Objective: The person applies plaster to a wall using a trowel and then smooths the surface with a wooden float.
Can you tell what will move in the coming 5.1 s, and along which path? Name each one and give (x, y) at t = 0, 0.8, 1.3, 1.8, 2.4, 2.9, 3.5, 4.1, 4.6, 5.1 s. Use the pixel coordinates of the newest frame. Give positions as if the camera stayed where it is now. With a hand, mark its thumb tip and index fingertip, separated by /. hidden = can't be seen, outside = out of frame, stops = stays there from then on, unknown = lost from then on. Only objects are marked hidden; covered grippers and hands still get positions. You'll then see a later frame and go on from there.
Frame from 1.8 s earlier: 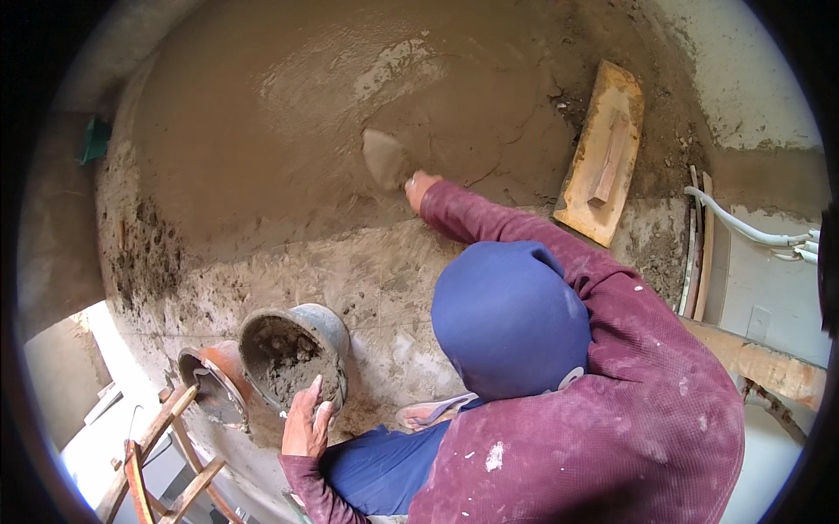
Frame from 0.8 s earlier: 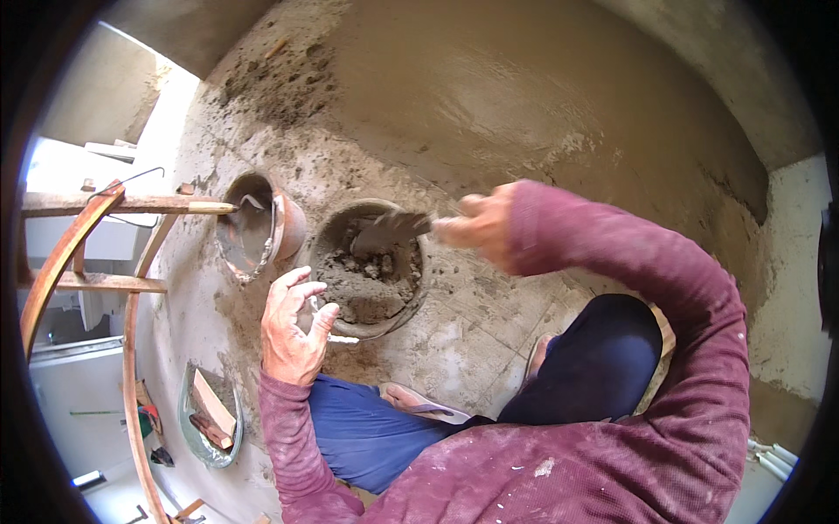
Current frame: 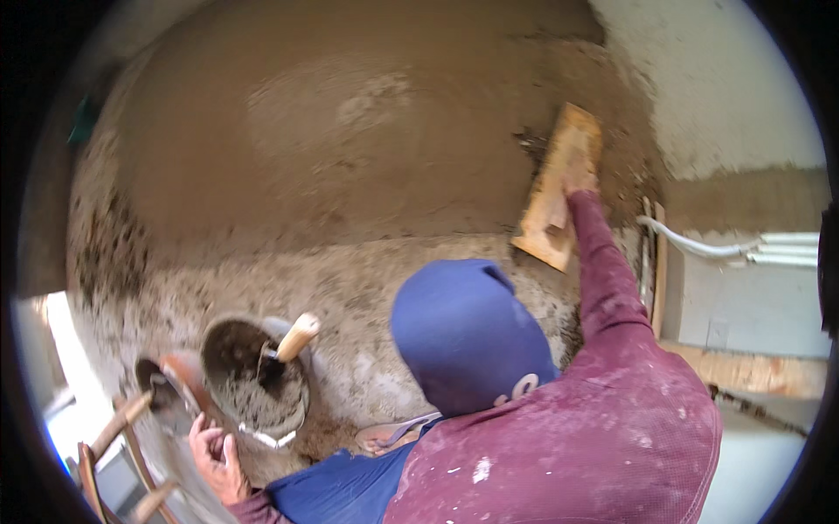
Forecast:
long wooden float: (561, 186) (346, 184) (283, 153) (392, 138) (436, 130) (298, 123) (512, 132) (377, 171) (404, 204) (431, 131)
left hand: (227, 438)/(220, 434) (242, 395)/(235, 389) (257, 389)/(253, 386) (196, 360)/(208, 367) (209, 474)/(221, 472) (248, 491)/(258, 485) (212, 410)/(223, 407) (219, 449)/(227, 441) (230, 473)/(240, 465) (222, 456)/(235, 450)
right hand: (563, 173)/(584, 169) (350, 198)/(333, 174) (258, 159)/(258, 165) (374, 145)/(368, 135) (429, 123)/(422, 116) (283, 132)/(279, 127) (495, 124)/(491, 117) (372, 184)/(364, 148) (428, 211)/(414, 193) (432, 125)/(429, 114)

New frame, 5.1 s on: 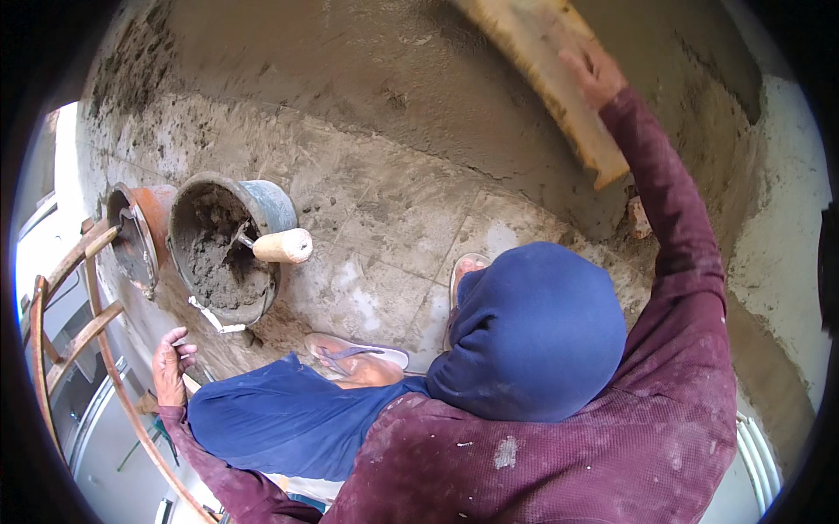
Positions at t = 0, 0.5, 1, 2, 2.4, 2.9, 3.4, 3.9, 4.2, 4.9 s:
long wooden float: (557, 68) (456, 80) (431, 129) (485, 147) (638, 98) (533, 75) (673, 98) (434, 28) (551, 4) (691, 107)
left hand: (165, 340)/(180, 330) (168, 342)/(184, 331) (166, 338)/(185, 329) (159, 340)/(180, 330) (153, 341)/(175, 332) (162, 303)/(186, 301) (160, 301)/(186, 300) (164, 291)/(187, 292) (162, 292)/(185, 294) (201, 159)/(224, 128)
right hand: (555, 59)/(554, 44) (478, 84)/(485, 60) (450, 143)/(446, 121) (506, 168)/(505, 147) (620, 60)/(625, 44) (524, 72)/(518, 41) (667, 81)/(681, 69) (415, 28)/(406, 6) outside (676, 84)/(702, 82)

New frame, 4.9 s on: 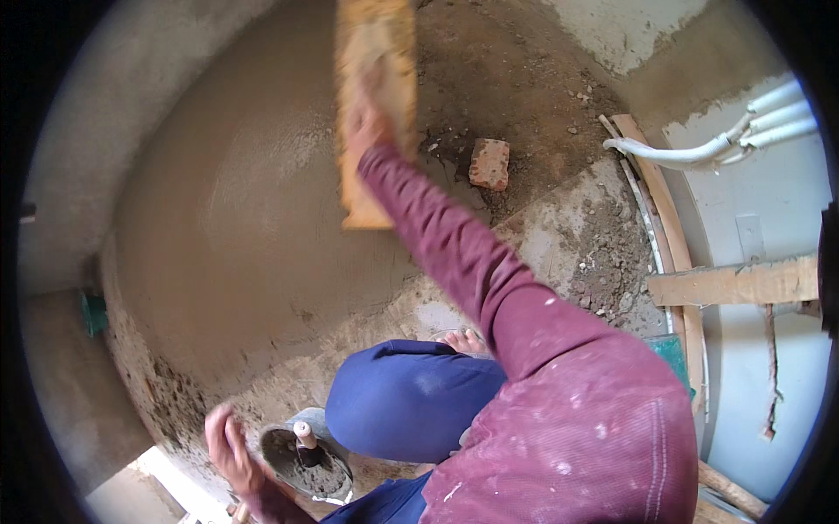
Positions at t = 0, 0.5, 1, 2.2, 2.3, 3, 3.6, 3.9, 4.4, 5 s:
long wooden float: (376, 105) (274, 205) (230, 300) (374, 307) (360, 278) (202, 325) (225, 380) (233, 386) (229, 377) (238, 367)
left hand: (230, 423)/(229, 409) (279, 284)/(254, 275) (222, 294)/(212, 300) (257, 484)/(254, 477) (265, 501)/(262, 496) (268, 516)/outside unknown
right hand: (351, 119)/(354, 87) (325, 237)/(311, 224) (499, 185)/(491, 174) (392, 304)/(383, 287) (374, 274)/(365, 257) (200, 329)/(200, 303) (219, 373)/(209, 371) (225, 382)/(217, 381) (229, 370)/(218, 373) (237, 359)/(225, 361)

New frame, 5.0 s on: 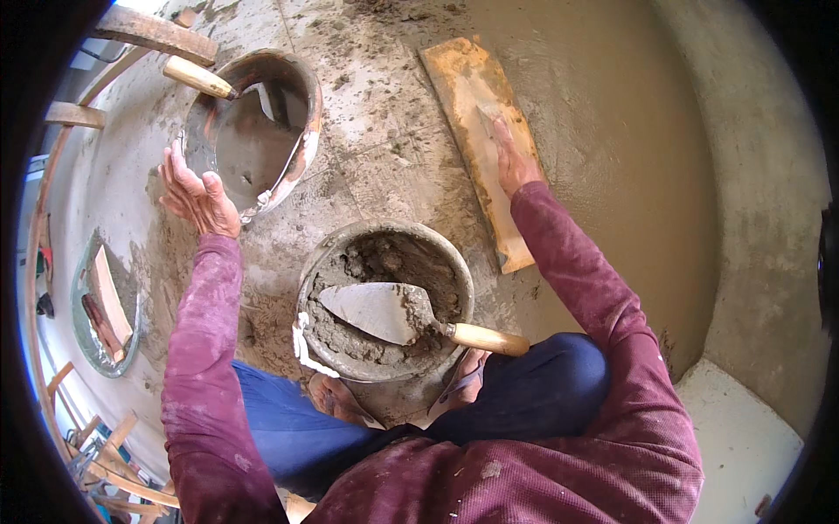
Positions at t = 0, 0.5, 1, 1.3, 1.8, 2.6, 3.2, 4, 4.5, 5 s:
long wooden float: (488, 144) (519, 226) (502, 183) (548, 213) (483, 121) (485, 110) (504, 131) (619, 282) (527, 228) (598, 283)
left hand: (210, 175)/(175, 144) (211, 171)/(175, 141) (215, 161)/(177, 134) (207, 170)/(172, 144) (205, 165)/(175, 142) (211, 163)/(173, 144) (200, 165)/(170, 149) (203, 152)/(178, 133) (207, 147)/(179, 130) (206, 154)/(181, 133)
right hand: (503, 153)/(501, 126) (535, 256)/(538, 228) (516, 211)/(515, 182) (553, 232)/(560, 206) (483, 131)/(483, 99) (486, 116)/(487, 81) (506, 137)/(516, 102) (618, 302)/(639, 287) (530, 256)/(538, 227) (593, 309)/(611, 287)

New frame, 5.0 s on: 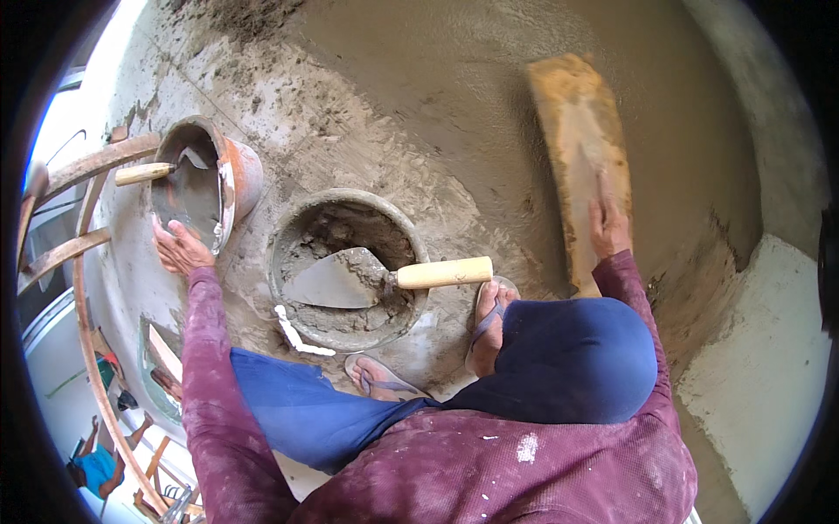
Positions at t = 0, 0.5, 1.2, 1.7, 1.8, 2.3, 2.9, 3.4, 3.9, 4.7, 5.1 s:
long wooden float: (589, 170) (454, 137) (438, 96) (538, 202) (568, 235) (567, 131) (465, 175) (510, 150) (485, 149) (572, 100) (486, 16)
left hand: (174, 222)/(154, 217) (178, 224)/(156, 222) (176, 226)/(155, 222) (171, 221)/(150, 220) (170, 218)/(150, 218) (163, 226)/(144, 224) (144, 248)/(137, 233) (136, 254)/(131, 235) (140, 245)/(144, 228) (147, 255)/(137, 253) (177, 313)/(190, 305)
right hand: (595, 202)/(605, 169) (470, 162)/(454, 132) (442, 99)/(431, 69) (565, 243)/(559, 212) (594, 277)/(594, 248) (581, 144)/(595, 108) (504, 202)/(486, 151) (544, 181)/(547, 130) (501, 177)/(494, 146) (579, 111)/(587, 81) (478, 9)/outside

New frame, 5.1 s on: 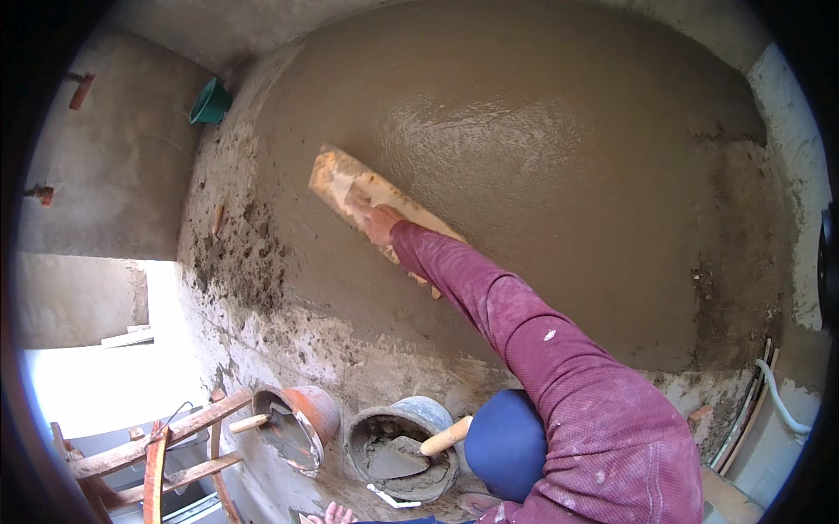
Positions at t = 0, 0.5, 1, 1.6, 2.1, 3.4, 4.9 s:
metal trowel with wooden handle: (417, 452) (417, 452) (417, 452) (417, 452) (417, 452) (417, 452) (395, 475)
long wooden float: (380, 216) (519, 149) (679, 203) (406, 275) (421, 173) (708, 294) outside
left hand: (312, 501)/(323, 494) (313, 475)/(326, 472) (315, 469)/(330, 466) (311, 503)/(326, 497) (307, 507)/(325, 502) (286, 456)/(304, 447) (315, 447)/(322, 441)
right hand: (370, 219)/(355, 203) (508, 142)/(507, 113) (670, 185)/(675, 172) (416, 287)/(381, 260) (411, 182)/(401, 151) (706, 289)/(717, 268) (438, 479)/(434, 468)

